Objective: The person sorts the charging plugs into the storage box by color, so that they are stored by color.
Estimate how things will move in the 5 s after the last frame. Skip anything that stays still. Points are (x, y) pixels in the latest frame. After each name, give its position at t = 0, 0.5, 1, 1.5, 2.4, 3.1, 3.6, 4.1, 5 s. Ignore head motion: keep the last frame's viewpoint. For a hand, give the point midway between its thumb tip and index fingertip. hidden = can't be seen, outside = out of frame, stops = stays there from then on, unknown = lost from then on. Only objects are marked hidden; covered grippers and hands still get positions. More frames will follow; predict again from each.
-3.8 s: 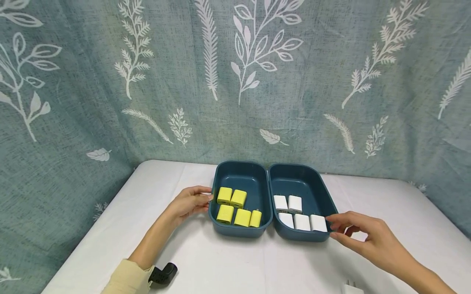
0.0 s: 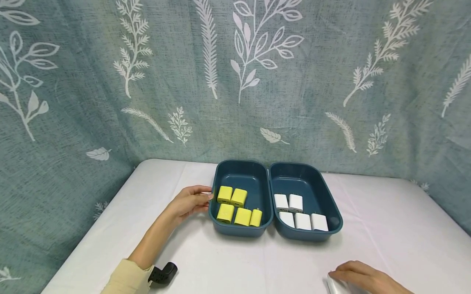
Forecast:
white charging plug: (338, 287) (333, 286) (319, 285) (317, 275) (312, 219) (311, 192) (314, 195) (312, 199) (310, 203)
right hand: (336, 284) (331, 283) (318, 284) (315, 270) (316, 219) (312, 192) (314, 194) (312, 198) (310, 202)

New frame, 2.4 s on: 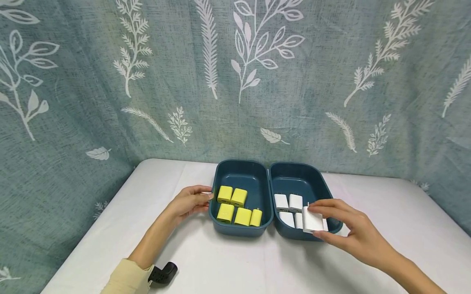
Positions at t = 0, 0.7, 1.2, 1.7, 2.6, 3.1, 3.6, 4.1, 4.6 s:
white charging plug: (313, 220) (311, 192) (314, 195) (312, 200) (310, 203) stops
left hand: (219, 192) (218, 192) (219, 193) (219, 192) (219, 192) (219, 192) (219, 192) (219, 192) (209, 183)
right hand: (316, 220) (312, 193) (314, 194) (312, 199) (310, 202) (309, 200) (316, 194) (327, 189) (336, 184)

